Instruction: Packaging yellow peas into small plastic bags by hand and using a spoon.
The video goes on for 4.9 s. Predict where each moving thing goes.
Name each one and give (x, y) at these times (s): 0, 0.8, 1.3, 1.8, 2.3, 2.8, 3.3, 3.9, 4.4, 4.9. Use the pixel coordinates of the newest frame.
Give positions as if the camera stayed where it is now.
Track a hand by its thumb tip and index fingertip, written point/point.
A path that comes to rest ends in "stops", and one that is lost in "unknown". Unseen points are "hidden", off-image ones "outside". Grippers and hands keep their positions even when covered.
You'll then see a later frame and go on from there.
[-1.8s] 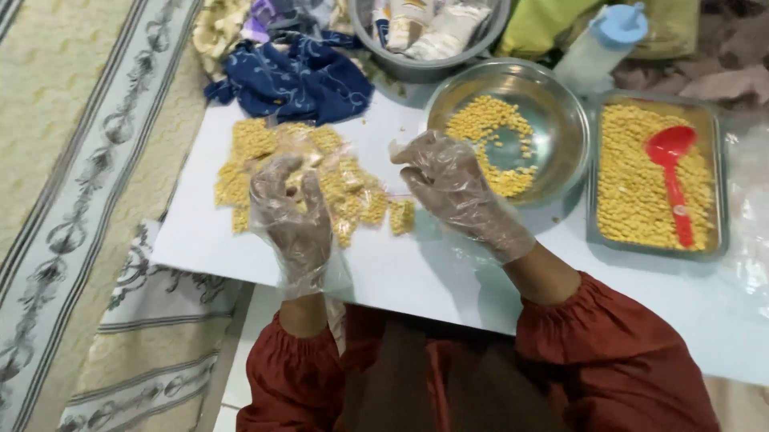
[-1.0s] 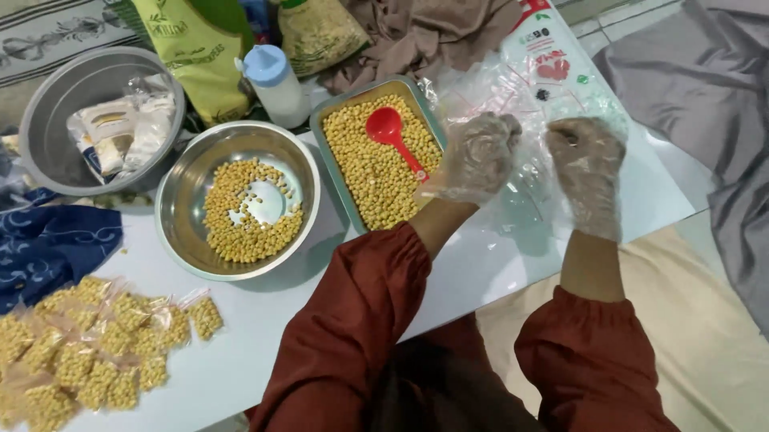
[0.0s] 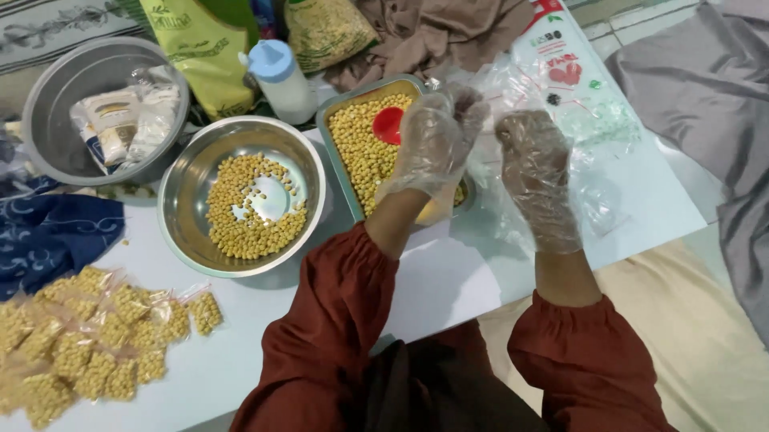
small clear plastic zip bag: (490, 125) (227, 164) (195, 165) (227, 176) (237, 183) (251, 178) (243, 182) (244, 181) (246, 167) (240, 172)
left hand: (480, 110)/(477, 104) (204, 174)/(214, 169) (156, 171)/(169, 167) (206, 176)/(216, 176) (228, 176)/(243, 180) (256, 175)/(264, 174) (239, 189)/(250, 187) (256, 177)/(262, 176) stops
right hand: (497, 128)/(495, 127) (263, 164)/(251, 162) (250, 214)/(244, 220) (240, 209)/(231, 210) (240, 173)/(219, 162) (238, 172)/(233, 161) (245, 166)/(232, 160) (225, 174)/(226, 153) (255, 160)/(240, 148) (234, 172)/(224, 154)

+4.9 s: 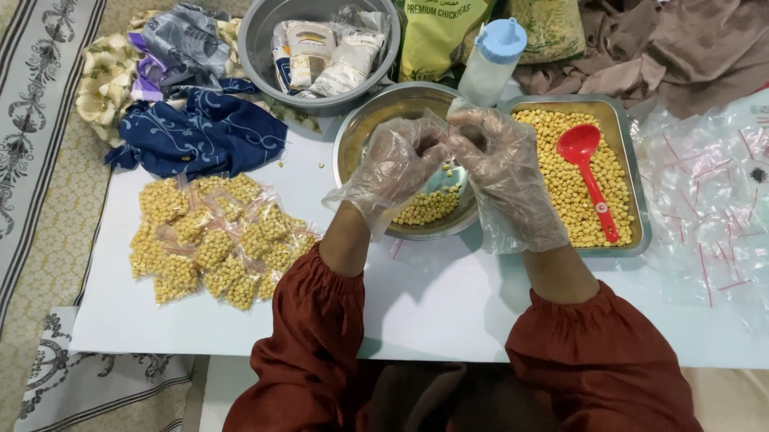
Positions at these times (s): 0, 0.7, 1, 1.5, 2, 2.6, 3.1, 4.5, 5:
small clear plastic zip bag: (442, 137) (454, 144) (457, 139) (456, 147) (441, 144) (401, 148) (414, 160) stops
left hand: (442, 148)/(449, 146) (454, 152)/(454, 156) (474, 156)/(453, 112) (464, 170)/(455, 140) (447, 161)/(437, 134) (414, 158)/(405, 126) (421, 173)/(421, 146) stops
right hand: (447, 135)/(447, 115) (472, 129)/(463, 100) (467, 133)/(468, 105) (454, 135)/(468, 106) (473, 135)/(468, 111) (453, 149)/(443, 144) (444, 147)/(437, 143) (442, 178)/(437, 176) (415, 178)/(417, 166)

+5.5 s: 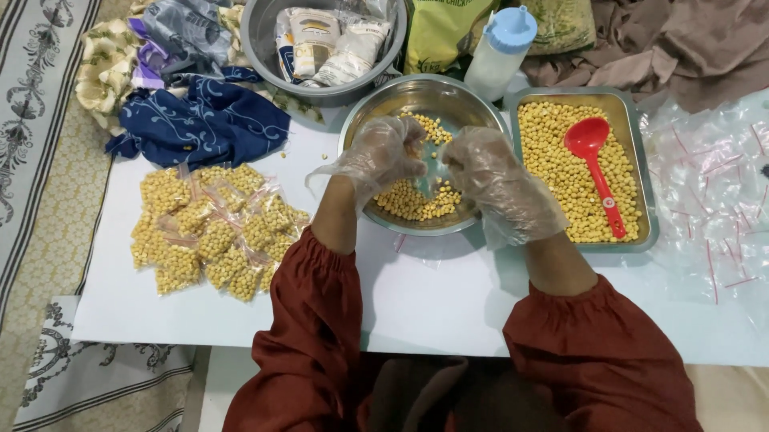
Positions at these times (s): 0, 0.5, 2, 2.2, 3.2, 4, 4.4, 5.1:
small clear plastic zip bag: (415, 151) (412, 149) (424, 158) (429, 157) (440, 151) (442, 156) (440, 158) (411, 149)
left hand: (427, 170)/(424, 139) (423, 166)/(420, 132) (432, 176)/(434, 147) (436, 177)/(436, 147) (447, 182)/(446, 148) (447, 180)/(466, 151) (450, 181)/(462, 152) (422, 159)/(417, 151)
right hand: (451, 166)/(445, 163) (433, 165)/(418, 146) (450, 154)/(443, 152) (445, 144)/(443, 131) (457, 139)/(441, 131) (459, 142)/(447, 140) (456, 150)/(451, 145) (440, 172)/(430, 159)

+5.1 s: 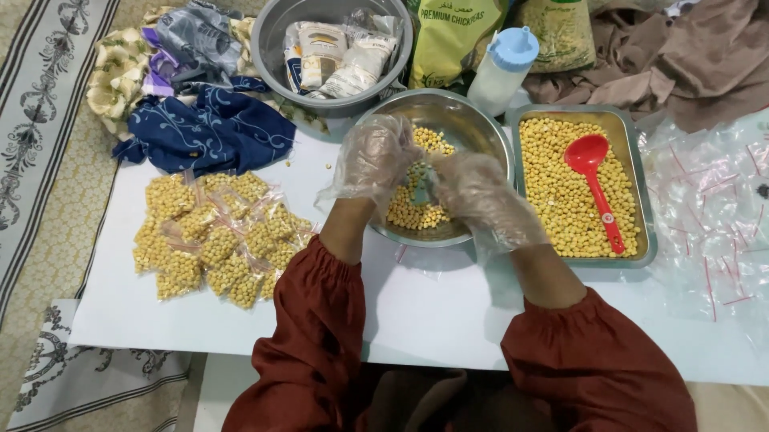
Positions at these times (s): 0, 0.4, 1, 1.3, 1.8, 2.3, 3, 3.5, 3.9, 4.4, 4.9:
small clear plastic zip bag: (411, 162) (418, 171) (432, 172) (406, 167) (434, 174) (411, 168) (404, 167) (432, 177) (436, 177) (431, 174) (403, 163)
left hand: (422, 171)/(417, 164) (430, 185)/(416, 172) (444, 184)/(434, 181) (419, 167)/(406, 162) (453, 196)/(445, 179) (423, 176)/(411, 169) (409, 175)/(399, 166) (452, 203)/(450, 174) (455, 202)/(463, 186) (469, 195)/(474, 166) (406, 152)/(403, 157)
right hand: (439, 185)/(430, 172) (449, 192)/(443, 192) (458, 160)/(433, 154) (436, 214)/(433, 193) (446, 155)/(442, 145) (426, 211)/(418, 200) (455, 189)/(436, 183) (447, 163)/(440, 163) (465, 172)/(449, 151) (450, 162)/(441, 162) (459, 189)/(425, 195)

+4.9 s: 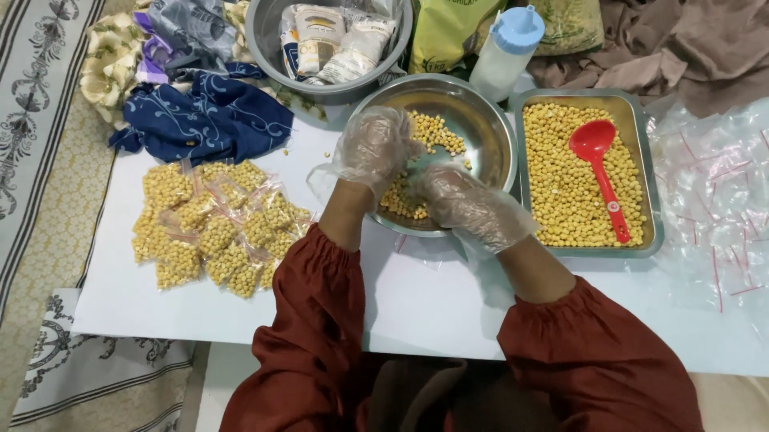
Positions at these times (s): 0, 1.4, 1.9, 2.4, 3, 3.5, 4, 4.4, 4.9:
small clear plastic zip bag: (406, 150) (441, 158) (447, 151) (446, 152) (450, 151) (449, 152) (446, 145) (445, 151) (444, 151)
left hand: (409, 139)/(406, 144) (456, 169)/(455, 165) (464, 178)/(465, 150) (460, 130)/(461, 130) (455, 134)/(455, 134) (467, 128)/(470, 141) (458, 140)/(458, 136) (457, 128)/(457, 127) (453, 127)/(455, 125)
right hand: (463, 176)/(428, 182) (451, 143)/(438, 137) (464, 136)/(459, 129) (462, 128)/(453, 112) (465, 119)/(457, 101) (465, 129)/(456, 118) (481, 111)/(474, 102) (452, 131)/(449, 132) (451, 131)/(449, 130)

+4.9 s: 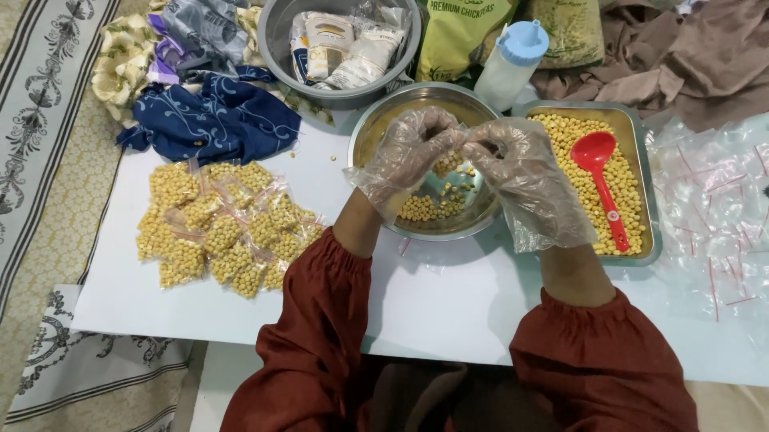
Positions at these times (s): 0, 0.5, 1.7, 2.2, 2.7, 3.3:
small clear plastic zip bag: (452, 158) (465, 146) (471, 136) (474, 125) (464, 142) (437, 183)
left hand: (460, 136)/(462, 134) (468, 156)/(469, 149) (463, 141)/(467, 135) (469, 144)/(467, 130) (449, 131)/(453, 130) (425, 189)/(422, 169)
right hand: (460, 139)/(458, 138) (471, 129)/(472, 124) (486, 116)/(483, 118) (501, 108)/(493, 120) (479, 125)/(479, 124) (441, 164)/(444, 159)

